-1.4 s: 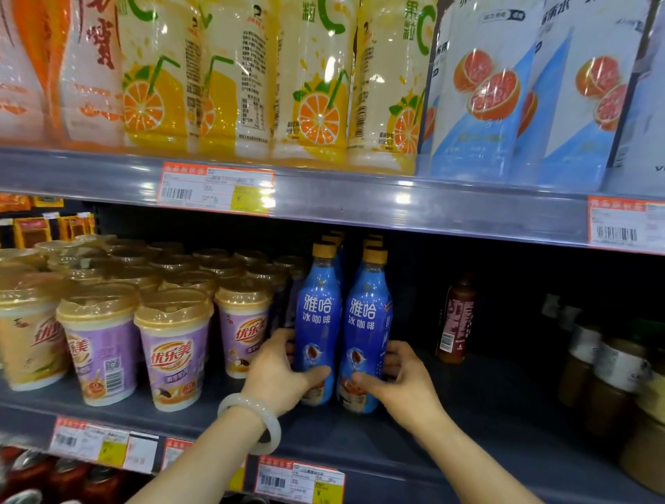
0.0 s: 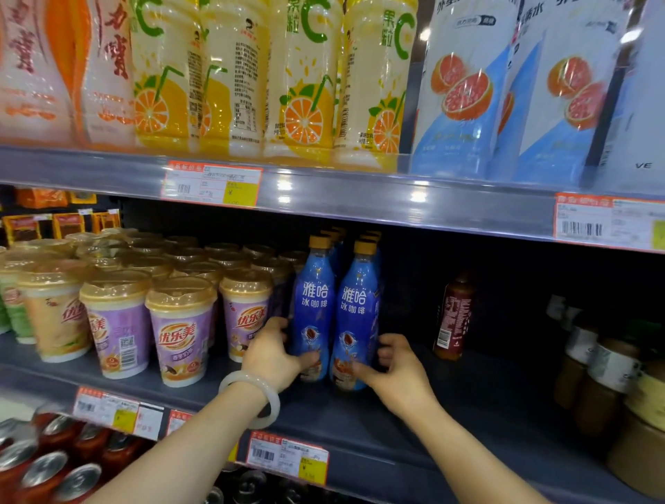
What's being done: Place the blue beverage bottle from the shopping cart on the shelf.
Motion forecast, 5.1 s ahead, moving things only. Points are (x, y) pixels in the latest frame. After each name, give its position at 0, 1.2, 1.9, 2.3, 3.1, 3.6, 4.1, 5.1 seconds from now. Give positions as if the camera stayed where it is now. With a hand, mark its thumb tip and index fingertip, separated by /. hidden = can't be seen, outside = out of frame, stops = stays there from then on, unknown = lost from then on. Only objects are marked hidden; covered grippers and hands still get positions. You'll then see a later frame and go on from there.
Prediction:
blue iced coffee bottle: (313, 310) hidden hidden hidden hidden (329, 279) stops
blue iced coffee bottle: hidden hidden hidden hidden hidden hidden outside (281, 322)
blue iced coffee bottle: hidden hidden hidden hidden hidden hidden (358, 464) (351, 342)

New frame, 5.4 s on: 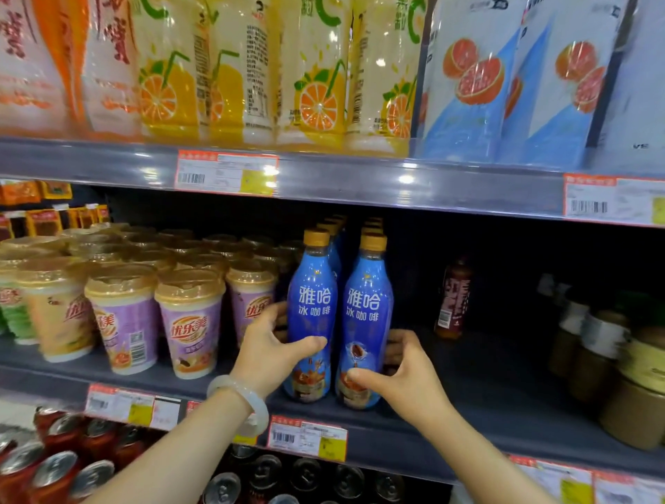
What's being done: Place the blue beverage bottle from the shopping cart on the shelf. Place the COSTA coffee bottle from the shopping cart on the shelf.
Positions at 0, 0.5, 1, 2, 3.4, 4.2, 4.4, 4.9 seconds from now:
left hand: (328, 346)/(305, 306) (326, 366)/(305, 323) (317, 363)/(303, 326) outside unknown
right hand: (347, 372)/(375, 335) (350, 367)/(372, 338) (347, 367)/(369, 336) outside unknown

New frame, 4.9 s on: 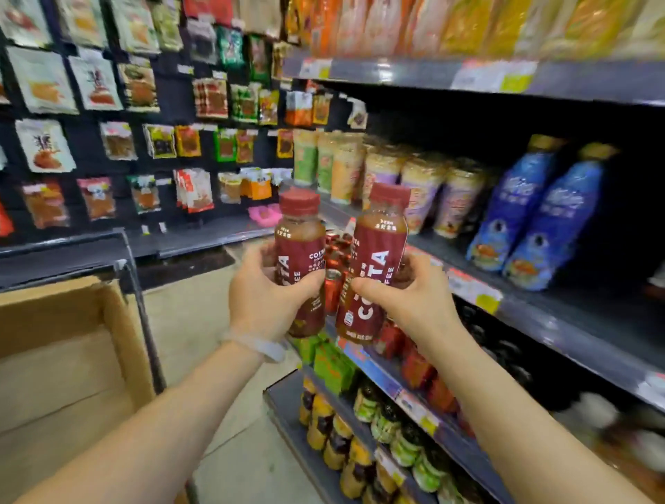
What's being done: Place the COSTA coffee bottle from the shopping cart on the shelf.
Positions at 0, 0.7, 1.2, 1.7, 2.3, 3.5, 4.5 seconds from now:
red COSTA coffee bottle: (300, 262) outside outside outside outside outside hidden
red COSTA coffee bottle: (373, 264) outside outside outside outside outside hidden
left hand: (322, 271)/(288, 245) outside outside outside/(663, 228) outside/(658, 254) outside/(651, 248) (350, 348)/(342, 327)
right hand: (349, 284)/(370, 258) outside outside outside outside outside (392, 351)/(396, 319)

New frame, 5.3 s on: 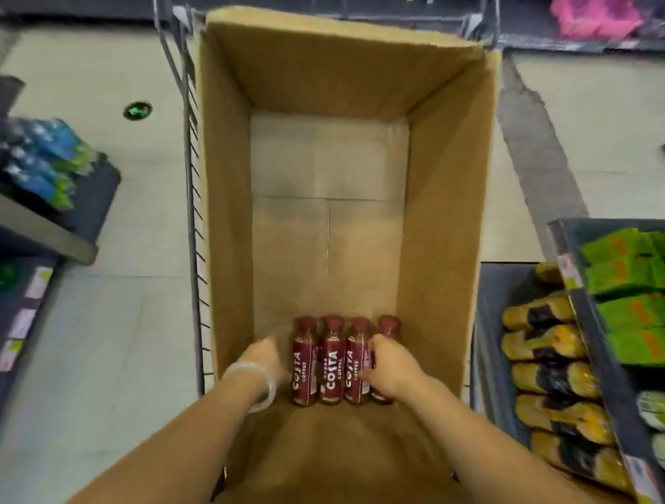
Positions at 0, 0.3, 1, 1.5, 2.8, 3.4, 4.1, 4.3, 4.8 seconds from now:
red COSTA coffee bottle: (304, 361) (303, 352) (287, 342) (332, 271) hidden hidden hidden hidden hidden
red COSTA coffee bottle: (331, 360) (331, 360) (316, 352) (381, 288) hidden hidden hidden hidden hidden
left hand: (291, 373)/(278, 346) (320, 382)/(297, 366) (297, 362)/(275, 353) (347, 297)/(323, 282) unknown
right hand: (361, 369)/(369, 349) (337, 382)/(348, 362) (312, 363)/(330, 351) (356, 296)/(389, 289) unknown

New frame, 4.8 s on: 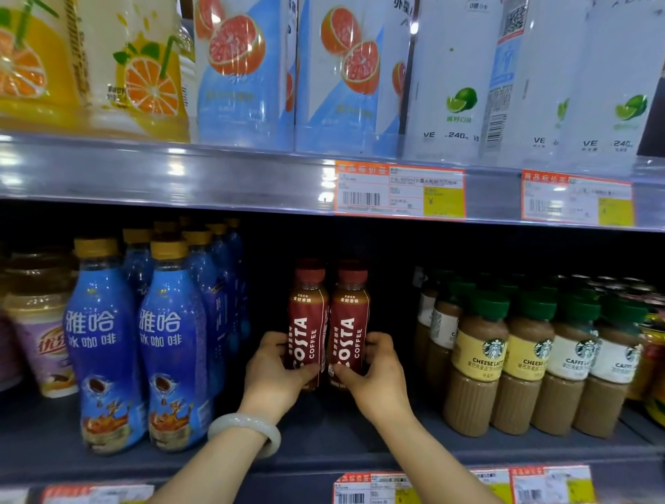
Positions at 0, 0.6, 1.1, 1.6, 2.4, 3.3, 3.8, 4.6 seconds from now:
red COSTA coffee bottle: (308, 328) (307, 324) (310, 285) stops
red COSTA coffee bottle: (348, 328) (348, 328) (353, 275) stops
left hand: (318, 366)/(294, 336) (316, 366)/(286, 332) outside/(158, 484) unknown
right hand: (331, 364)/(358, 333) (341, 364)/(366, 332) outside/(195, 472) unknown

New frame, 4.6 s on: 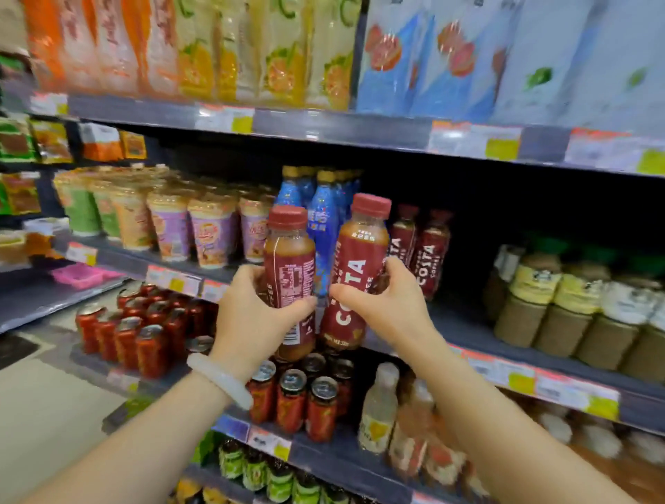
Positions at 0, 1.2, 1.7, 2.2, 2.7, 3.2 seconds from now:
red COSTA coffee bottle: (290, 283) (395, 257) (397, 258) stops
red COSTA coffee bottle: (354, 272) (436, 268) stops
left hand: (315, 301)/(282, 276) (413, 264)/(387, 246) (399, 281)/(382, 255) (400, 284)/(386, 263) stops
right hand: (329, 289)/(353, 272) (415, 290)/(445, 270) stops

